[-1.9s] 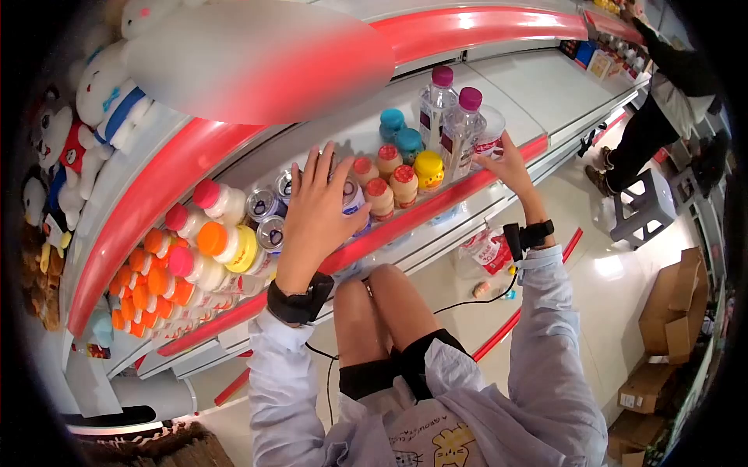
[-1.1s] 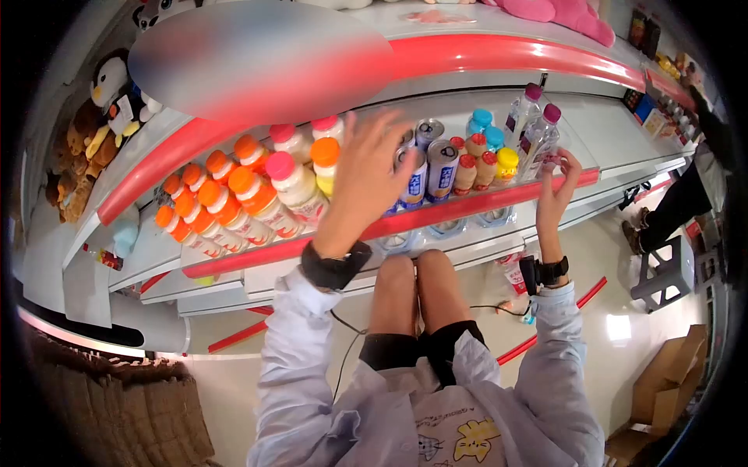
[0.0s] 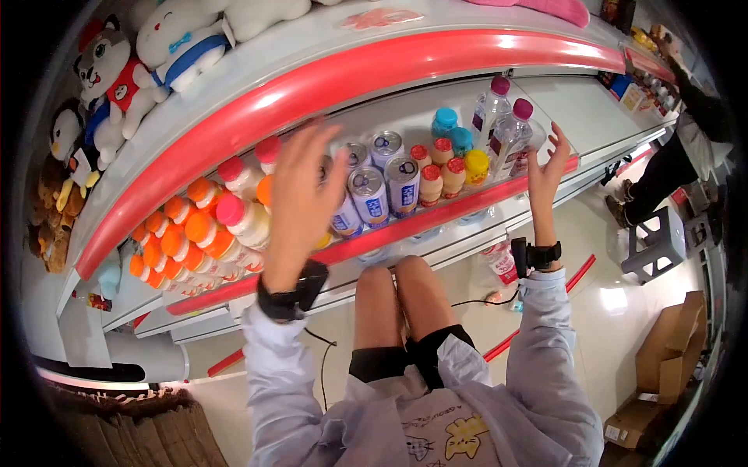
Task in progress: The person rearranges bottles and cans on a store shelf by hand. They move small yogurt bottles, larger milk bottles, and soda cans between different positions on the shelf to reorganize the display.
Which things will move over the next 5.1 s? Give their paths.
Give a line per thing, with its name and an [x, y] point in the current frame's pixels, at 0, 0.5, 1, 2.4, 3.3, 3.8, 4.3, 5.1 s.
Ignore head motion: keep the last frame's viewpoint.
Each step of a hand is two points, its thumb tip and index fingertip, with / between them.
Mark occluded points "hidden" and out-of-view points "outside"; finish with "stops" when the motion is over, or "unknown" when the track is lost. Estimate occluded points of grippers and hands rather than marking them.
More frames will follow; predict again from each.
white cup with red label: [525, 156] [544, 135] [564, 133] hidden hidden hidden hidden hidden
clear bottle with purple cap: [510, 139] [510, 139] [510, 139] [558, 127] [566, 120] stops
clear bottle with purple cap: [490, 112] [490, 112] [490, 112] [490, 112] [529, 109] stops
left hand: [344, 154]/[330, 130] [419, 156]/[410, 132] stops
right hand: [532, 149]/[553, 125] [539, 143]/[556, 120] [564, 136]/[578, 114] [562, 112]/[584, 100] [534, 80]/[537, 70] [548, 83]/[547, 71] [540, 101]/[544, 75] [535, 108]/[536, 80]

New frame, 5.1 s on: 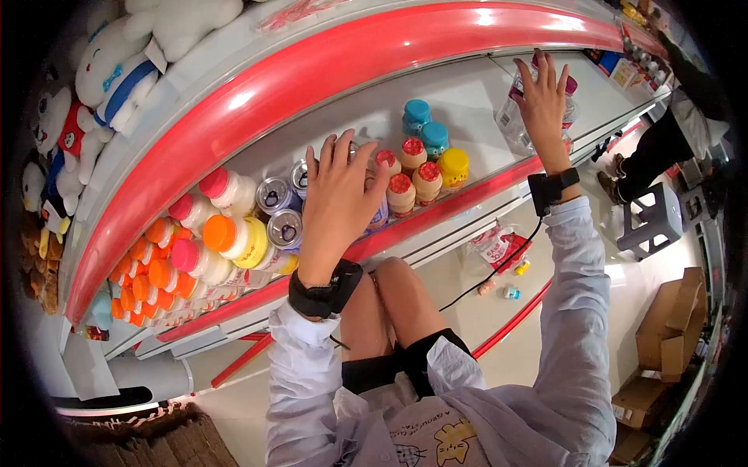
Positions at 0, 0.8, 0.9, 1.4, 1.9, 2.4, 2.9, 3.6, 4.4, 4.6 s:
clear bottle with purple cap: [514, 100] [514, 103] [514, 103] [531, 91] stops
small yellow-capped bottle: [453, 167] [453, 167] [453, 167] [455, 170] [518, 145] [517, 146] [515, 168] stops
small blue-capped bottle: [434, 140] [434, 140] [434, 140] [434, 140] [434, 140] [434, 140] [434, 140] [493, 121] stops
right hand: [520, 93]/[520, 61] [525, 86]/[520, 59] [522, 86]/[520, 58] [452, 178]/[452, 151] [523, 146]/[521, 119] [521, 146]/[519, 118] [448, 143]/[449, 115] [492, 120]/[494, 102] [497, 119]/[498, 100] [499, 121]/[500, 100]

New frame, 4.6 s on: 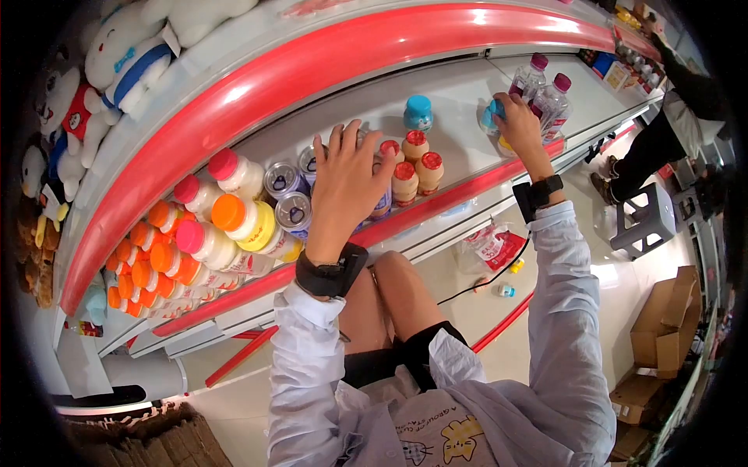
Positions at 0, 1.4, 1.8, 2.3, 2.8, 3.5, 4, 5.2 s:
small blue-capped bottle: [418, 113] [476, 96] stops
small red-topped yogurt bottle: [429, 172] [429, 172] [430, 173] [495, 140] [498, 143] stops
small red-topped yogurt bottle: [415, 146] [415, 146] [415, 146] [415, 146] [415, 146] [430, 143] [481, 128] [479, 128]
right hand: [496, 117]/[497, 97] [472, 92]/[472, 78] [428, 173]/[429, 154] [502, 136]/[499, 118] [505, 140]/[502, 124] [436, 136]/[433, 124] [488, 118]/[487, 104] [483, 116]/[483, 106]

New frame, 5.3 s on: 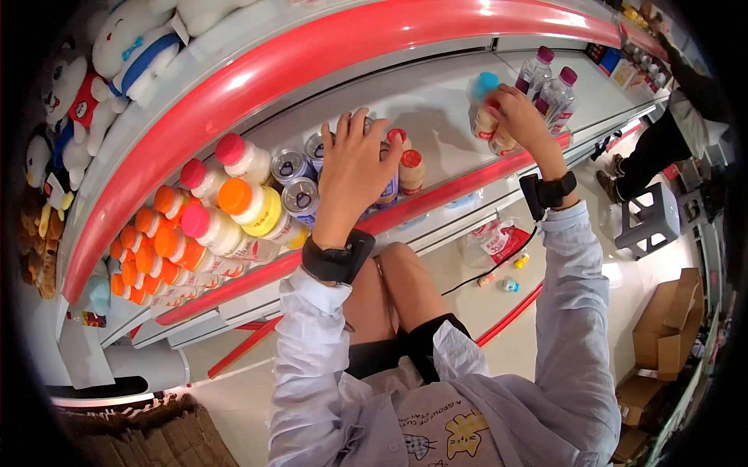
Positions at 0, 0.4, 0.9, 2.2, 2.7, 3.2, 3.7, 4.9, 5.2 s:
small red-topped yogurt bottle: [486, 119] [489, 116] [500, 96] stops
small red-topped yogurt bottle: [410, 170] [410, 170] [411, 171] [482, 89] [482, 89] hidden hidden hidden hidden
small red-topped yogurt bottle: [397, 142] [397, 142] [397, 142] [397, 142] [439, 98] [459, 87] stops
blue and silver can: [388, 189] [388, 189] [388, 189] [388, 189] [388, 189] [388, 189] [388, 189] [472, 138] [490, 132]
left hand: [395, 140]/[383, 120] [394, 140]/[383, 119] [394, 141]/[384, 119] [396, 142]/[383, 123] [395, 142]/[383, 121] [395, 143]/[382, 123] [396, 143]/[382, 122] [354, 132]/[345, 123] [355, 133]/[344, 122]
right hand: [490, 108]/[490, 98] [495, 110]/[491, 96] [415, 167]/[415, 148] [414, 127]/[412, 111] [437, 91]/[434, 83] [466, 74]/[461, 66] [466, 78]/[459, 70] [472, 129]/[477, 98] [495, 125]/[496, 94]

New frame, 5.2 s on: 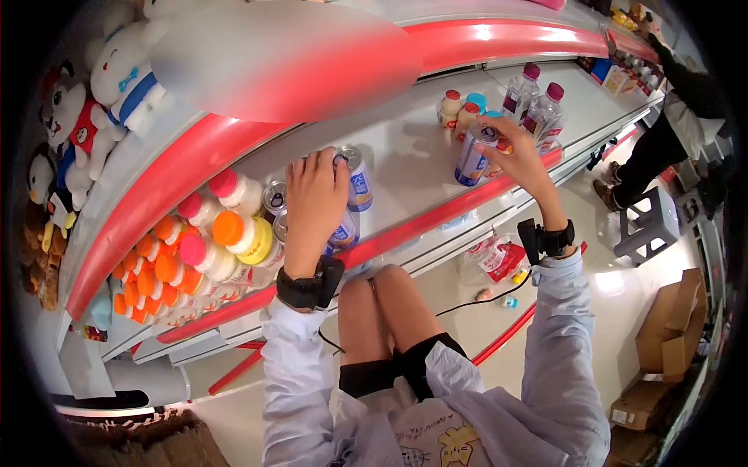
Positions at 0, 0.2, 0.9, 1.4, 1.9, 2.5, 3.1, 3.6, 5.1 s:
blue and silver can: [476, 155] [476, 156] [462, 170] stops
blue and silver can: [354, 177] [354, 177] [360, 174] [448, 138] [453, 137] [452, 138] [457, 124] stops
blue and silver can: [344, 230] [344, 230] [344, 230] [344, 230] [344, 230] [344, 230] [345, 216] [446, 169] [427, 197]
blue and silver can: [306, 187] [306, 187] [306, 187] [306, 187] [306, 187] [306, 187] [306, 187] [306, 187] [415, 155]
left hand: [341, 164]/[331, 152] [340, 164]/[331, 152] [343, 164]/[326, 144] [350, 161]/[327, 143] [345, 166]/[333, 157] [341, 164]/[329, 156] [314, 178]/[303, 166] [322, 180]/[305, 165] [309, 184]/[299, 158]
right hand: [480, 148]/[480, 117] [480, 152]/[482, 121] [363, 163]/[359, 136] [455, 123]/[453, 102] [466, 123]/[460, 101] [456, 123]/[457, 96] [346, 214]/[352, 179] [462, 159]/[461, 130] [429, 129]/[420, 112]

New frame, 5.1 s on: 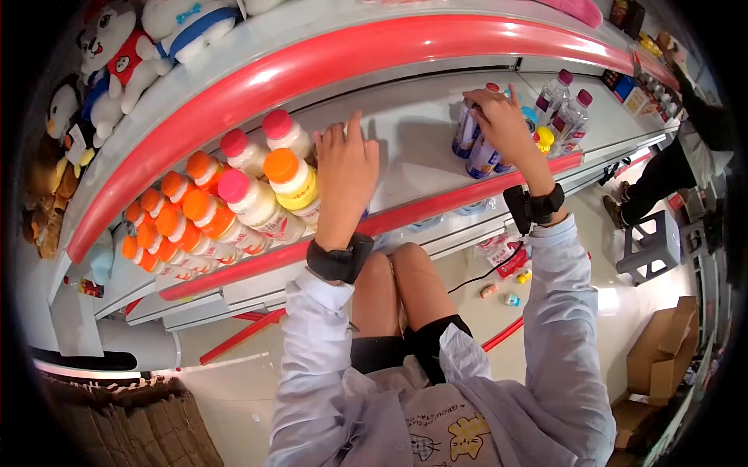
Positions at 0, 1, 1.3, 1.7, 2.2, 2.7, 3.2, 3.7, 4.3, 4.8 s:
blue and silver can: hidden [360, 191] [355, 193] [435, 162] [463, 154] stops
blue and silver can: [333, 156] [333, 156] [333, 156] [333, 156] [333, 156] [333, 156] [350, 161] [441, 133] [455, 114] [455, 114]
orange-capped milk bottle with yellow label: [294, 184] [294, 184] [294, 184] [294, 184] [294, 184] [294, 184] [294, 184] [294, 184] [294, 184] [311, 191]
left hand: [364, 139]/[356, 114] [301, 125]/[294, 112] [306, 127]/[294, 113] [310, 131]/[301, 128] [310, 133]/[301, 143] [303, 127]/[296, 128] [304, 128]/[297, 130] [307, 129]/[300, 135] [308, 125]/[301, 125] [258, 134]/[249, 126]
right hand: [474, 111]/[468, 94] [351, 187]/[356, 156] [347, 192]/[352, 164] [442, 148]/[441, 126] [472, 144]/[462, 119] [409, 158]/[397, 125] [350, 152]/[346, 126] [449, 118]/[439, 94] [399, 143]/[395, 113] [301, 180]/[312, 143]

